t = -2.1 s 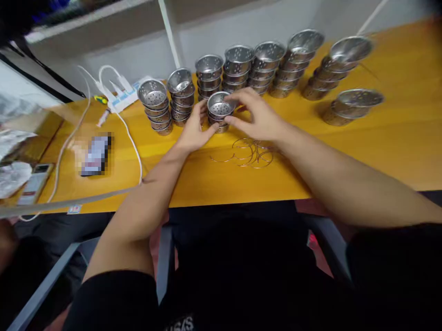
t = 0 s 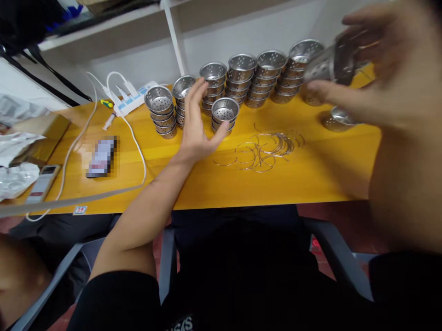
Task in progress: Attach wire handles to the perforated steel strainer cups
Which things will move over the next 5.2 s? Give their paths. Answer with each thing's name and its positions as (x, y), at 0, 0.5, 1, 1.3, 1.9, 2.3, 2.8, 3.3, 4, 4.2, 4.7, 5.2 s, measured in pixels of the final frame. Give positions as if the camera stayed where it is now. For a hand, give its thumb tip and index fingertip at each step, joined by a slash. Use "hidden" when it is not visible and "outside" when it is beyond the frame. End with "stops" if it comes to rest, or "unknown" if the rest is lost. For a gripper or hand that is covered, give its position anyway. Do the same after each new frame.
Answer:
perforated steel strainer cup: hidden (223, 112) (215, 109) (215, 108) (215, 109) (210, 112) (209, 114) (208, 111) (219, 119) stops
curved wire handle: hidden hidden hidden (281, 137) (280, 124) (255, 85) (244, 95) (239, 98) (235, 105) (240, 100) (248, 90) (244, 93)
left hand: (225, 126)/(210, 87) (232, 129)/(218, 90) (227, 124)/(210, 84) (227, 123)/(210, 84) (225, 124)/(210, 89) (224, 127)/(204, 92) (225, 134)/(206, 96) (220, 129)/(202, 92) (230, 131)/(216, 99) stops

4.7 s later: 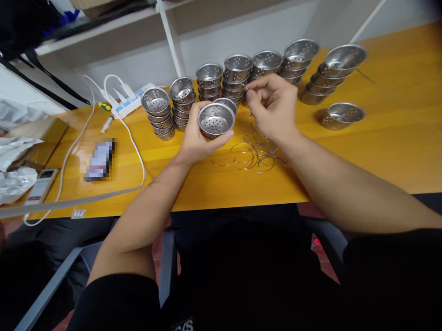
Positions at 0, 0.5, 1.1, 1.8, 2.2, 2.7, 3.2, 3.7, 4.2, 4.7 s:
curved wire handle: (244, 90) (241, 93) (240, 94) (238, 96) (238, 96) (231, 104) (231, 105) (234, 100) (238, 95) (240, 95)
left hand: (227, 134)/(211, 99) (226, 131)/(213, 99) (226, 133)/(211, 100) (227, 134)/(210, 104) (228, 133)/(209, 102) (228, 133)/(208, 103) (236, 143)/(213, 103) (231, 135)/(214, 105) (229, 133)/(215, 101) (228, 132)/(214, 102)
right hand: (237, 86)/(239, 91) (235, 92)/(237, 97) (235, 93)/(237, 98) (239, 100)/(237, 100) (238, 100)/(237, 101) (223, 110)/(229, 108) (219, 112)/(229, 109) (230, 105)/(232, 104) (236, 97)/(236, 98) (241, 98)/(239, 99)

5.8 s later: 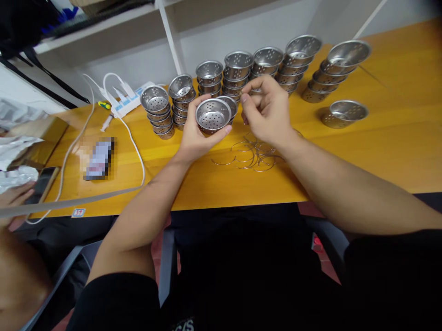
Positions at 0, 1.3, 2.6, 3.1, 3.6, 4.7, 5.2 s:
perforated steel strainer cup: (213, 115) (222, 122) (217, 119) (216, 118) (226, 94) (220, 102) (217, 102)
curved wire handle: (240, 95) (230, 112) (229, 112) (226, 115) hidden hidden hidden
left hand: (223, 130)/(205, 96) (234, 142)/(220, 104) (229, 134)/(215, 97) (228, 136)/(216, 96) (213, 122)/(202, 86) (218, 124)/(206, 93) (221, 124)/(202, 87)
right hand: (239, 99)/(238, 96) (223, 112)/(226, 113) (232, 118)/(225, 119) (221, 136)/(214, 129) (226, 112)/(224, 98) (224, 113)/(225, 82) unknown

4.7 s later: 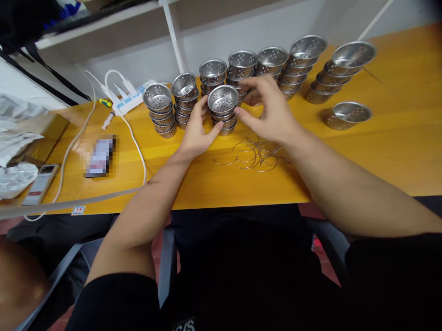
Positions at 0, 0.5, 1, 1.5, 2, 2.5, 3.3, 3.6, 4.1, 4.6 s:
perforated steel strainer cup: (223, 101) (211, 95) stops
perforated steel strainer cup: (348, 115) (348, 115) (347, 112) (261, 124) (233, 143) (232, 143) (230, 139) (225, 125) (225, 122) (222, 123)
curved wire handle: hidden hidden hidden hidden hidden (278, 130) (289, 102) (252, 102) (245, 97) (245, 98)
left hand: (220, 124)/(209, 92) (223, 123)/(204, 86) (223, 126)/(210, 88) (248, 158)/(248, 107) (247, 160)/(246, 130) (242, 160)/(239, 131) (240, 155)/(238, 131) (239, 140)/(228, 111) (236, 136)/(220, 103) (239, 134)/(224, 106)

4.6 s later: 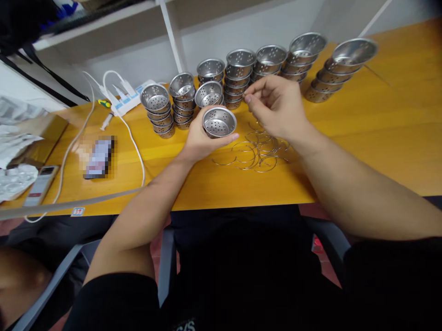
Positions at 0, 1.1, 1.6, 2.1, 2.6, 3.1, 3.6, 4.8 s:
perforated steel strainer cup: (219, 124) (227, 127) (224, 126) (224, 125) (224, 124) (224, 123) (223, 121) (209, 86)
curved wire handle: (244, 97) (232, 114) (234, 125) (231, 124) (230, 124) (229, 124) (233, 116) hidden
left hand: (237, 134)/(223, 106) (243, 145)/(227, 108) (240, 139)/(229, 112) (236, 139)/(227, 111) (236, 138)/(228, 111) (235, 138)/(226, 109) (235, 133)/(225, 104) (233, 134)/(226, 133)
right hand: (231, 100)/(243, 101) (217, 119)/(224, 117) (227, 135)/(234, 127) (227, 134)/(237, 124) (225, 135)/(235, 124) (222, 136)/(235, 125) (224, 131)/(230, 115) (204, 107)/(213, 94)

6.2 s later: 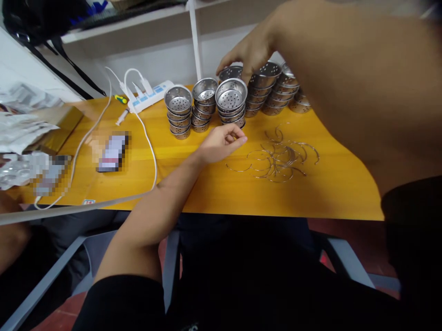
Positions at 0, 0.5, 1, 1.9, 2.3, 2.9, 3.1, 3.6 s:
perforated steel strainer cup: (232, 74) (233, 65) (298, 42) (270, 116) (267, 121) (260, 125) (261, 126) (259, 133)
perforated steel strainer cup: hidden (231, 75) (274, 68) (241, 138) stops
left hand: (247, 140)/(242, 140) (246, 141)/(243, 140) (252, 146)/(246, 135) (242, 155)/(243, 127) (242, 155)/(243, 130) (241, 152)/(241, 127) stops
right hand: (220, 81)/(220, 63) (223, 86)/(231, 64) (272, 96)/(275, 57) (251, 132)/(255, 109) (250, 135)/(253, 115) (248, 140)/(249, 115) (248, 134)/(248, 104) (224, 122)/(219, 101)

